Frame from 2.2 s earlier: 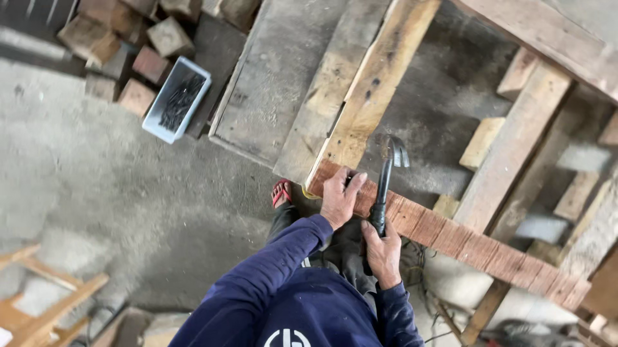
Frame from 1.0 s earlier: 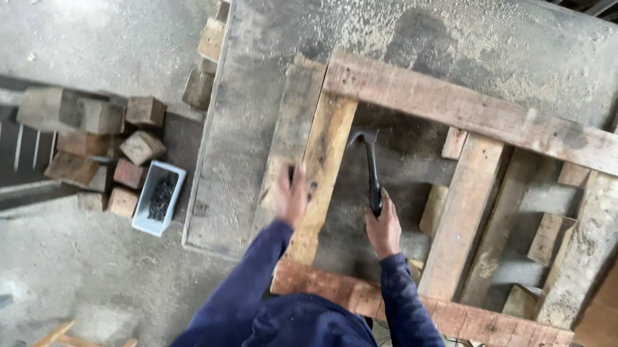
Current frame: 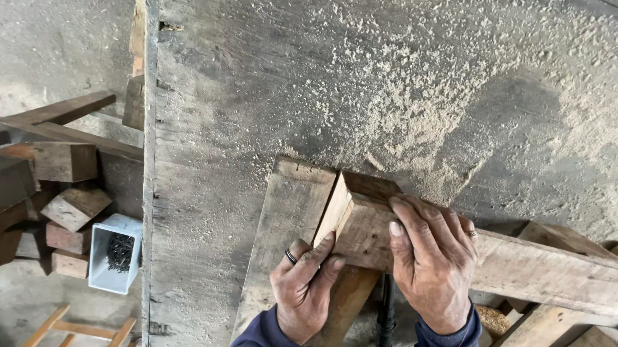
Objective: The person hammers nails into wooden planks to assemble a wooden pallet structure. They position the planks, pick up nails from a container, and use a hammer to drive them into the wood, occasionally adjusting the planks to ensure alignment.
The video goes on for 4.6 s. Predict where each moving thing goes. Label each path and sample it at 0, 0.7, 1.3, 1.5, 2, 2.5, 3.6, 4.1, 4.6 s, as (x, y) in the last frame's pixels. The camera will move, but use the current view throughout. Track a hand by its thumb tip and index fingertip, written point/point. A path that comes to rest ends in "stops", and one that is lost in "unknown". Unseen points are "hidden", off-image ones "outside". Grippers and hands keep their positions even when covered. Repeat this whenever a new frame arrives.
claw hammer: (387, 299) (387, 299) (387, 299) (387, 299) (387, 277) outside (415, 322) (415, 290) (402, 281)
pale pinkish wooden plank: (502, 262) (525, 272) (561, 302) (564, 310) outside outside outside (528, 329) (571, 318)
handful of dark nails: (319, 268) (299, 267) (334, 255) (345, 252) (342, 239) (349, 239) (262, 199) (318, 260) (324, 238)
left hand: (341, 258)/(330, 234) (288, 248)/(297, 237) (367, 241)/(361, 233) (361, 235)/(354, 222) (361, 229)/(354, 212) (365, 230)/(361, 227) (282, 198)/(291, 192) (335, 261)/(327, 230) (345, 237)/(337, 211)
right hand: (393, 219)/(397, 199) (396, 227)/(400, 213) (399, 234)/(405, 217) (403, 256)/(411, 243) (374, 327)/(400, 324) outside outside outside/(388, 340) (389, 340)/(383, 324)

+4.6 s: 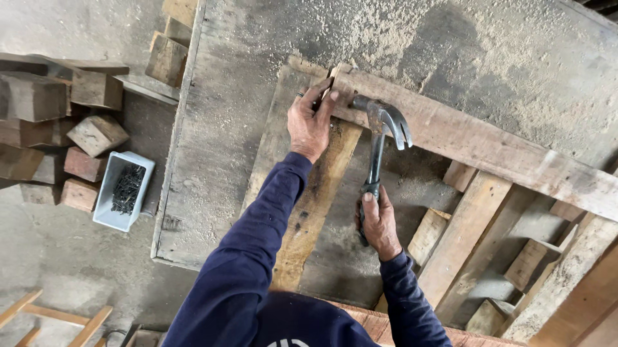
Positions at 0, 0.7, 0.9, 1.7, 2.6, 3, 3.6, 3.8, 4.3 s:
claw hammer: (376, 159) (420, 130) (555, 250) (550, 168) (382, 123) (392, 157) (352, 259) (421, 255) (405, 185)
handful of dark nails: (320, 100) (317, 97) (316, 95) (315, 95) (310, 101) (298, 88) (270, 248) (280, 249) (323, 210)
left hand: (335, 93)/(329, 82) (332, 91)/(327, 82) (331, 92)/(328, 83) (330, 93)/(326, 87) (325, 92)/(320, 86) (303, 81)/(305, 87) (271, 230)/(280, 220) (278, 231)/(282, 227) (331, 185)/(328, 188)
right hand: (367, 194)/(362, 193) (402, 187)/(401, 177) (433, 216)/(424, 183) (517, 207)/(514, 194) (380, 169)/(386, 160) (378, 211)/(378, 207) (341, 303)/(344, 292) (386, 300)/(385, 290) (391, 222)/(393, 216)

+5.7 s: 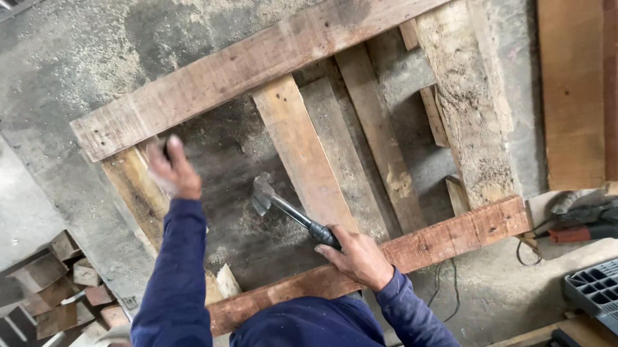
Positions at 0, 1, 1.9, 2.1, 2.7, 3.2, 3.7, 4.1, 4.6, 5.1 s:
claw hammer: (295, 214) (303, 198) (304, 198) (305, 196) (303, 196) (307, 121) (284, 119) (275, 112) (285, 113) (314, 104)
pale pinkish wooden plank: (266, 56) (270, 58) (264, 59) (263, 59) (278, 55) (270, 61) (271, 60) (275, 57) (275, 55) (252, 59)
handful of dark nails: hidden (241, 14) (239, 13) (236, 12) (244, 16) (252, 18) (244, 16) (240, 19) (242, 17) (243, 33)
left hand: (172, 137)/(176, 148) (250, 8)/(241, 19) (250, 7)/(241, 15) (248, 6)/(242, 15) (253, 8)/(242, 12) (257, 10)/(249, 20) (253, 9)/(244, 11) (255, 9)/(243, 20) (251, 9)/(245, 22) (257, 25)/(258, 25)
right hand: (320, 247)/(326, 228) (325, 233)/(333, 213) (324, 231)/(335, 216) (325, 228)/(335, 213) (322, 228)/(330, 211) (305, 170)/(312, 166) (290, 159)/(306, 149) (284, 157)/(302, 143) (288, 156)/(301, 143) (307, 149)/(313, 148)

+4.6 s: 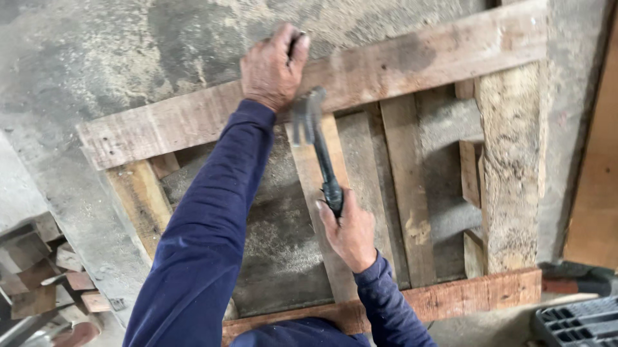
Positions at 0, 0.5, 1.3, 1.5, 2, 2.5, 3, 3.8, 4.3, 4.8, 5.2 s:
claw hammer: (323, 156) (356, 152) (351, 126) (372, 144) (350, 165) (417, 165) (524, 240) (358, 126) (361, 116) (490, 164) (346, 123)
pale pinkish wooden plank: (319, 85) (296, 89) (296, 89) (295, 91) (304, 87) (288, 93) (294, 92) (292, 95) (289, 91) (290, 97) (283, 93)
handful of dark nails: (294, 43) (293, 64) (301, 67) (278, 54) (304, 47) (252, 39) (248, 34) (240, 41) (236, 33) (225, 37) (246, 101)
single steel nail: hidden (311, 54) (318, 61) (318, 66) stops
left hand: (307, 38)/(295, 48) (312, 60)/(311, 58) (317, 64)/(315, 59) (289, 34)/(288, 25) (315, 45)/(302, 40) (251, 26)/(249, 15) (252, 26)/(255, 23) (243, 32)/(238, 20) (238, 23)/(244, 18) (227, 24)/(230, 21) (242, 94)/(247, 92)
right hand: (319, 204)/(336, 191) (342, 201)/(346, 196) (350, 181)/(354, 183) (354, 195)/(355, 195) (342, 205)/(345, 205) (379, 239)/(361, 218) (425, 267)/(410, 217) (368, 176)/(370, 172) (362, 164)/(361, 158) (393, 215)/(377, 193) (350, 173)/(356, 182)

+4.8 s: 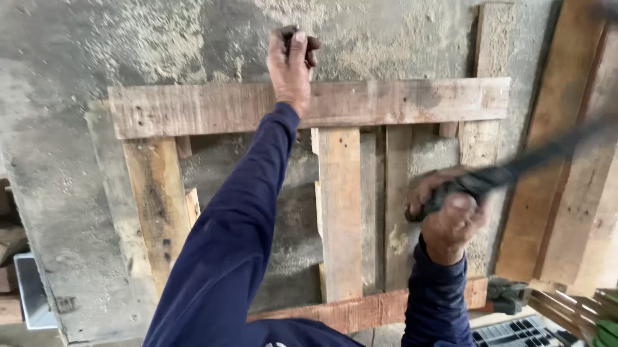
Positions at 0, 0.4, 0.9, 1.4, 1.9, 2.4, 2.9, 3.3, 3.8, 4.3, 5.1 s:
claw hammer: (531, 161) (380, 132) (371, 143) (383, 160) (548, 283) (571, 296) (577, 288) (497, 227) (444, 154) (371, 167) (224, 143)
pale pinkish wooden plank: (323, 104) (325, 98) (325, 98) (325, 98) (316, 102) (314, 107) (313, 100) (315, 100) (309, 91) (311, 102) (298, 99)
handful of dark nails: (289, 40) (301, 97) (316, 89) (317, 102) (287, 77) (272, 69) (269, 62) (270, 66) (264, 58) (271, 76) (111, 143)
single steel nail: hidden hidden (343, 99) (334, 100) (326, 112) (326, 112) (326, 112) (326, 112) (326, 112) hidden hidden
left hand: (296, 31)/(297, 29) (300, 91)/(304, 90) (336, 89)/(331, 89) (332, 107)/(334, 104) (306, 76)/(310, 74) (278, 64)/(278, 69) (273, 52)/(274, 62) (274, 62)/(278, 71) (265, 59)/(263, 62) (280, 66)/(272, 62) (116, 130)/(116, 133)
right hand: (454, 194)/(434, 181) (378, 173)/(378, 183) (368, 188)/(370, 194) (374, 201)/(373, 204) (519, 280)/(486, 256) (564, 311)/(549, 252) (479, 255)/(469, 237) (449, 237)/(438, 221) (400, 207)/(395, 202) (354, 206)/(355, 208) (240, 194)/(249, 190)

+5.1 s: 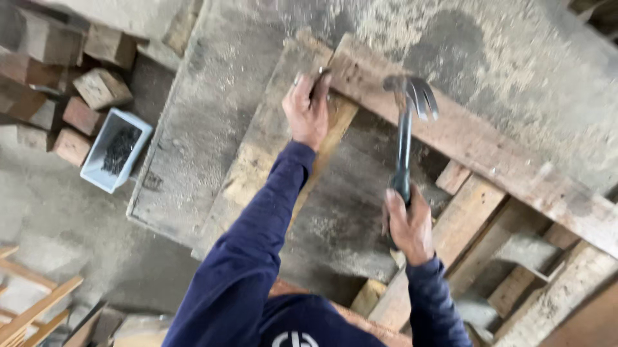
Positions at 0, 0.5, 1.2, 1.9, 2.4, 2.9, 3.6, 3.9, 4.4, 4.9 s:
claw hammer: (404, 145) (396, 150) (377, 129) (610, 259) (593, 242) (435, 113) (405, 140) (403, 142) (416, 152) (432, 143)
handful of dark nails: (315, 89) (324, 88) (266, 84) (272, 93) (269, 91) (268, 97) (328, 94) (333, 101) (344, 75) (350, 83)
left hand: (329, 81)/(324, 82) (334, 79)/(332, 72) (270, 76)/(266, 68) (274, 80)/(280, 82) (271, 80)/(276, 81) (276, 90)/(280, 91) (313, 72)/(324, 72) (335, 74)/(340, 81) (365, 64)/(364, 60) (365, 73)/(369, 63)
right hand: (392, 195)/(392, 195) (378, 199)/(379, 198) (413, 180)/(403, 170) (553, 300)/(566, 223) (546, 247)/(515, 204) (411, 171)/(410, 173) (390, 182)/(393, 185) (387, 189)/(394, 190) (399, 190)/(396, 188) (404, 182)/(402, 177)

